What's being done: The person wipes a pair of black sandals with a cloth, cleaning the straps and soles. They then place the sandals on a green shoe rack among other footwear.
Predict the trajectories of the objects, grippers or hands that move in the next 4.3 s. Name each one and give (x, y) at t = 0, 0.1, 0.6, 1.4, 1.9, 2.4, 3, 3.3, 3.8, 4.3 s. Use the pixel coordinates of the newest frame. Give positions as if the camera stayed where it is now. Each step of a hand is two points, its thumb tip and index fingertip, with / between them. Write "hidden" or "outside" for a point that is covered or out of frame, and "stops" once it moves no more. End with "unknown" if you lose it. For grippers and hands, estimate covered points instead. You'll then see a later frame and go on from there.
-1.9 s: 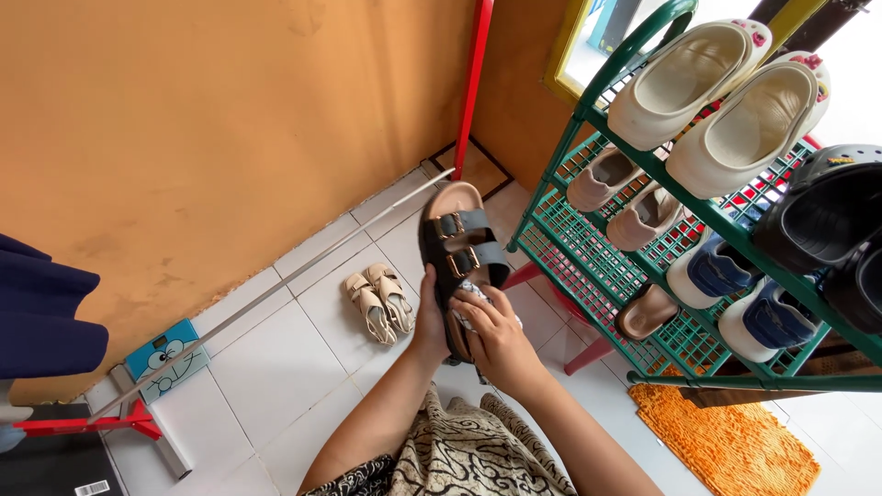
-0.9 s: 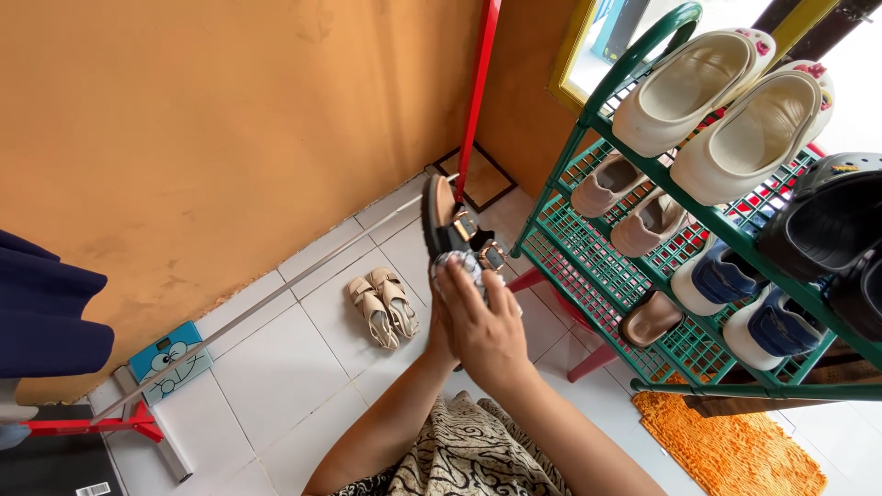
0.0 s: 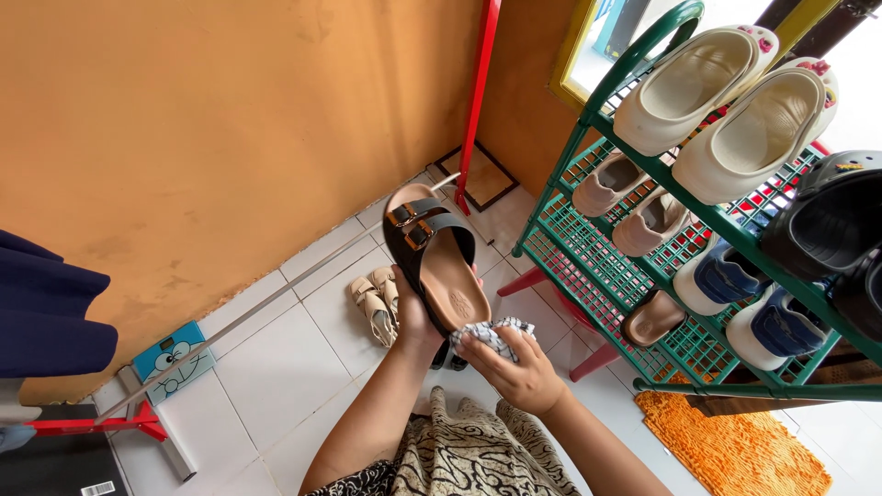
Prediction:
black two-strap sandal with tan footbed: (436, 262) (444, 261) (480, 285) (497, 323) (497, 302) (476, 273) (484, 273) (495, 282) (470, 283) (503, 312)
white checkered cloth: (492, 338) (496, 344) (573, 267) (542, 255) (583, 260) (521, 321) (487, 262) (490, 289) (496, 335) (556, 233)
left hand: (396, 265)/(450, 244) (407, 262)/(467, 252) (440, 264)/(490, 284) (481, 304)/(503, 286) (463, 294)/(498, 290) (437, 271)/(488, 259) (446, 277)/(490, 269) (456, 269)/(498, 275) (437, 259)/(478, 271) (476, 280)/(522, 300)
right hand: (486, 360)/(460, 347) (484, 359)/(468, 357) (585, 286)/(566, 255) (551, 281)/(509, 274) (597, 272)/(570, 249) (521, 337)/(533, 325) (482, 318)/(482, 324) (493, 311)/(493, 310) (515, 363)/(496, 341) (582, 266)/(555, 226)

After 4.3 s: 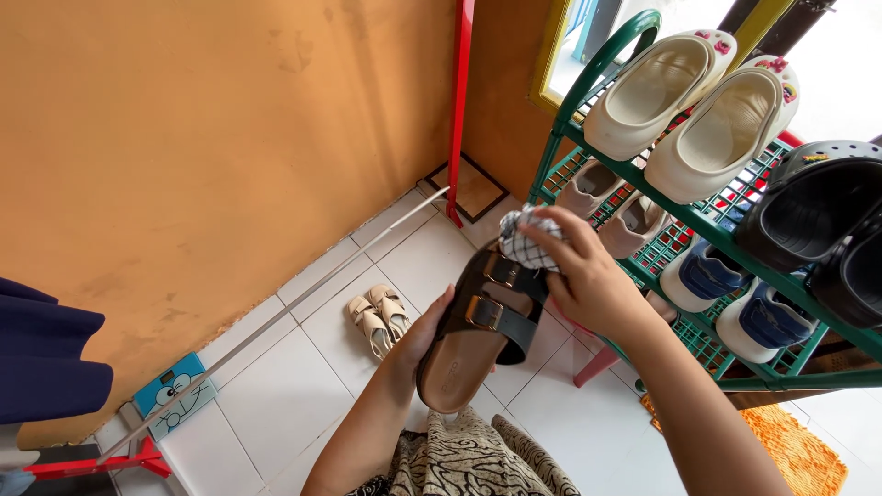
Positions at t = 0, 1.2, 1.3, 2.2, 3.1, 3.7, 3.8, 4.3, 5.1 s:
black two-strap sandal with tan footbed: (484, 320) (470, 301) (466, 287) (428, 259) (405, 266) (452, 330) (460, 341) (500, 341) (494, 331)
white checkered cloth: (528, 238) (579, 263) (575, 273) (493, 324) (517, 307) (536, 393) (539, 394) (544, 352) (572, 252)
left hand: (455, 291)/(502, 306) (433, 276)/(482, 297) (428, 267)/(476, 276) (434, 278)/(403, 254) (395, 277)/(389, 260) (433, 341)/(450, 319) (440, 346)/(457, 332) (474, 327)/(496, 338) (470, 316)/(493, 328)
right hand: (557, 269)/(525, 232) (602, 288)/(563, 273) (592, 303)/(561, 268) (504, 352)/(480, 310) (526, 333)/(507, 313) (541, 384)/(538, 368) (543, 388)/(541, 374) (546, 359)/(543, 341) (603, 243)/(596, 240)

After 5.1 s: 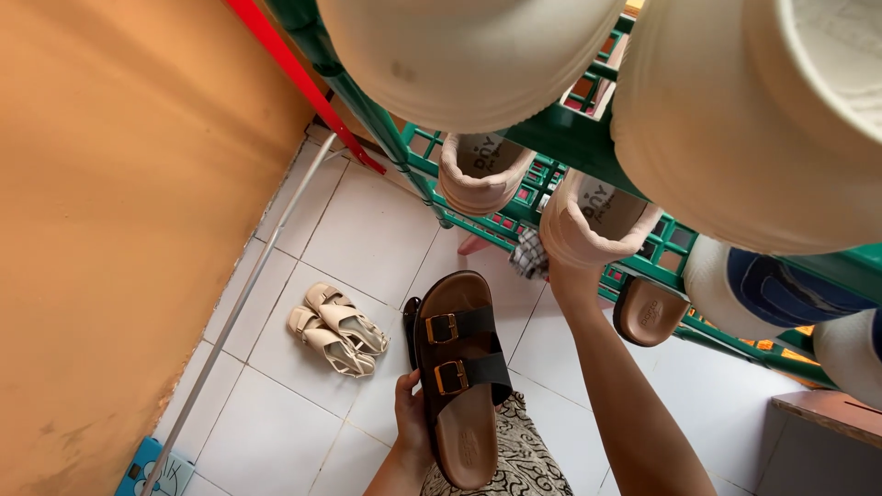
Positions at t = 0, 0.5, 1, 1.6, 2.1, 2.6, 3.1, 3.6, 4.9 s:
black two-strap sandal with tan footbed: (460, 376) (482, 362) (520, 388) (574, 384) (569, 316) (585, 287) (583, 300) (581, 293) (562, 262)
black two-strap sandal with tan footbed: (649, 310) (649, 310) (649, 310) (649, 310) (649, 310) (649, 310) (649, 310) (649, 310) (616, 308)
white checkered cloth: (531, 254) (512, 233) (497, 226) stops
left hand: (419, 371)/(457, 370) (432, 356)/(468, 358) (461, 371)/(501, 375) (513, 374)/(527, 337) (551, 408)/(554, 356) (562, 331)/(570, 288) (548, 301)/(546, 263) (549, 300)/(543, 262) (542, 265)/(512, 239)
right hand: (577, 216)/(564, 200) (552, 242)/(566, 260) (549, 448)/(545, 418) (557, 451)/(556, 414) (562, 375)/(569, 353) (587, 307)/(604, 291) (596, 298)/(607, 283) (593, 291)/(592, 283) (621, 307)/(625, 322)

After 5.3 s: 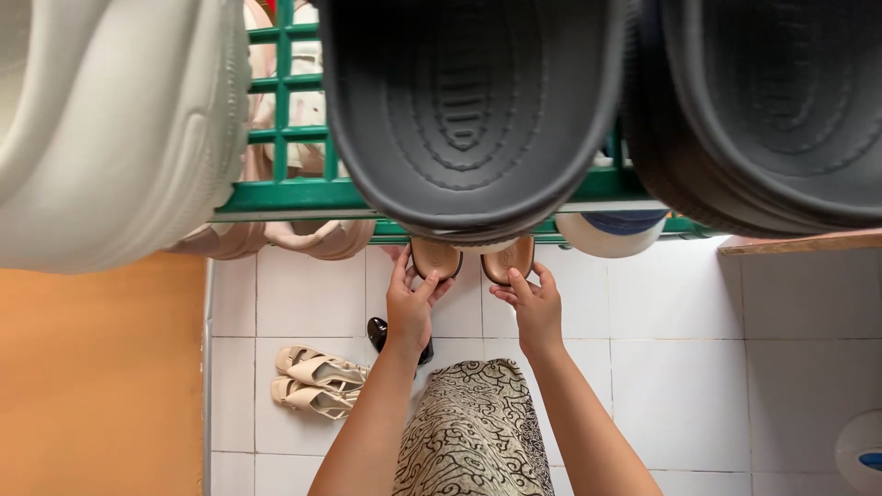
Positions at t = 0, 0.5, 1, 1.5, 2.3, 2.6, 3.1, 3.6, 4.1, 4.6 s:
black two-strap sandal with tan footbed: (436, 256) (465, 257) (453, 256) (467, 262) (490, 271) stops
black two-strap sandal with tan footbed: (509, 259) (541, 260) (552, 260) (558, 262) (565, 270) stops
left hand: (435, 271)/(408, 246) (461, 272)/(432, 248) (448, 255)/(432, 237) (455, 253)/(450, 250) (454, 319)/(439, 305) (432, 361)/(423, 346) (396, 362)/(386, 342) (360, 283)/(350, 276) (373, 257)/(364, 247) (408, 283)/(397, 271)
right hand: (514, 269)/(527, 264) (549, 263)/(562, 254) (537, 251)/(547, 246) (546, 252)/(561, 257) (489, 318)/(496, 319) (447, 348)/(449, 344) (404, 359)/(403, 348) (382, 264)/(392, 244) (411, 252)/(422, 251) (455, 266)/(454, 260)

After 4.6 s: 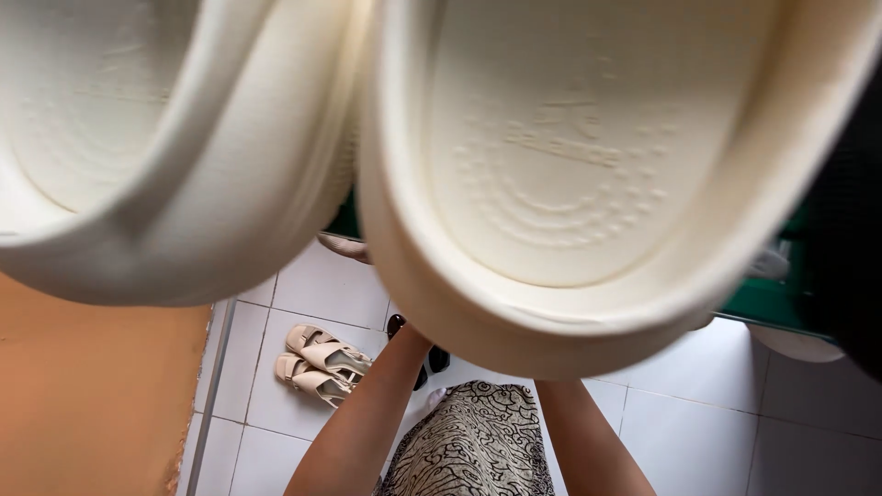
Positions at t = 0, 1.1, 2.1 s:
left hand: (470, 283)/(461, 269) (497, 317)/(480, 279) (389, 461)/(350, 432)
right hand: (527, 277)/(529, 272) (508, 311)/(512, 283) (397, 443)/(380, 416)

